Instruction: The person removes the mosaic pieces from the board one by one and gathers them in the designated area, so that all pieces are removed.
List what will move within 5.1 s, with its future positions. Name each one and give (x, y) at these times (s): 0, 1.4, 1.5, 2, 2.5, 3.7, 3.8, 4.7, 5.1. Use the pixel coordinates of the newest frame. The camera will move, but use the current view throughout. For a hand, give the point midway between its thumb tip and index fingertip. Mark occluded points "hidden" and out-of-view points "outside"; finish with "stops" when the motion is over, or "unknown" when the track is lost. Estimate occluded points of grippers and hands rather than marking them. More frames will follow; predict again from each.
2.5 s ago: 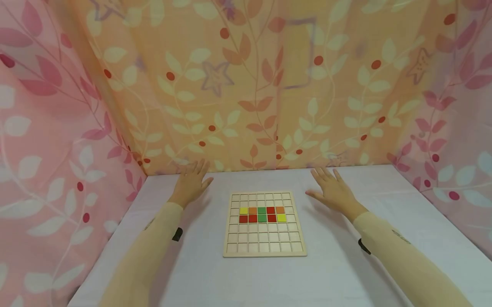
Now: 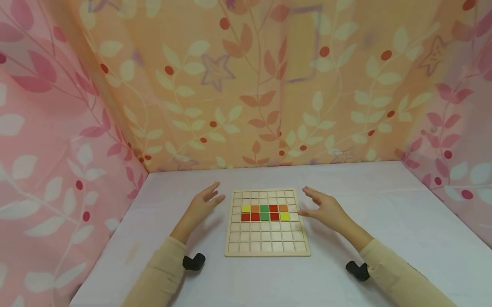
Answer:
left hand: (220, 190) (229, 207) (229, 208) (229, 213) stops
right hand: (300, 201) (293, 202) (292, 203) (288, 207) stops

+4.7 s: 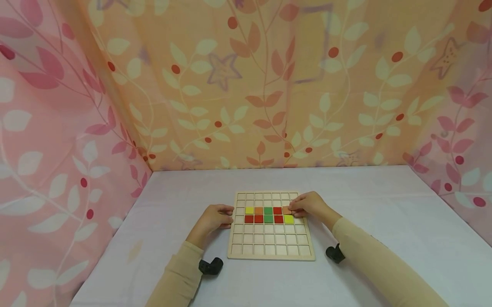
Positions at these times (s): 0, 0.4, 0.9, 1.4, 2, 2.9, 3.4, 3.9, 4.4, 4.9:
orange square mosaic tile: (287, 210) (287, 210) (299, 205) (315, 204) (322, 205) stops
right hand: (288, 208) (289, 208) (301, 203) (317, 202) (324, 204) (323, 204) (324, 205) (324, 205) (319, 199) (305, 199)

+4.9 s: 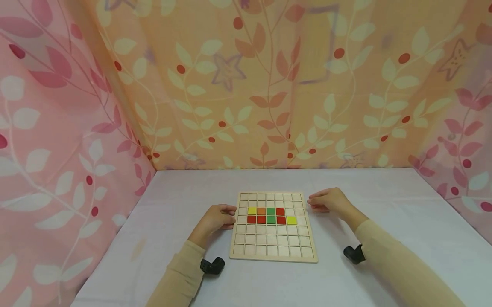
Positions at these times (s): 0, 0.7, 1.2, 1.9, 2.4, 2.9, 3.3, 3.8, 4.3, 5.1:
red square mosaic tile: (281, 211) (281, 211) (281, 211) (281, 211) (280, 211) (280, 210) (281, 210) (289, 208) (304, 204) (326, 203)
right hand: (309, 201) (293, 204) (286, 207) (281, 209) (281, 209) (282, 208) (282, 208) (290, 206) (306, 202) (328, 201)

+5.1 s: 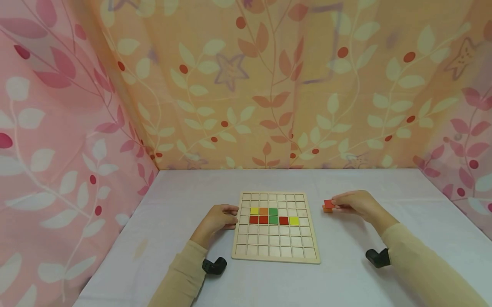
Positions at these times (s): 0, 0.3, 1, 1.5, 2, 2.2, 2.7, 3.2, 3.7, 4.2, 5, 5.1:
red square mosaic tile: (329, 204) (336, 204) (343, 207) stops
right hand: (331, 202) (337, 202) (344, 205) (345, 206) (344, 206) (344, 206) (339, 201) (323, 200) (312, 201) (299, 203) (284, 206) (283, 206)

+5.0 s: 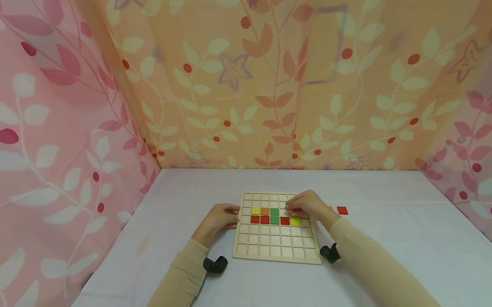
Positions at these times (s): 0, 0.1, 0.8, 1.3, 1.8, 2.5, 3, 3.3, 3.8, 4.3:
green square mosaic tile: (274, 211) (274, 211) (274, 211) (274, 211) (275, 211) (274, 211) (274, 210) (281, 207) (299, 206) (320, 206)
right hand: (286, 206) (284, 206) (278, 209) (277, 210) (277, 211) (276, 209) (275, 208) (282, 205) (300, 203) (321, 204)

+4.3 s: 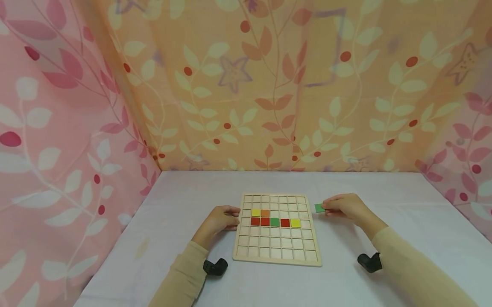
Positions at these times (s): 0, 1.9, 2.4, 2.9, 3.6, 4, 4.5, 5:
green square mosaic tile: (320, 208) hidden hidden (357, 212) stops

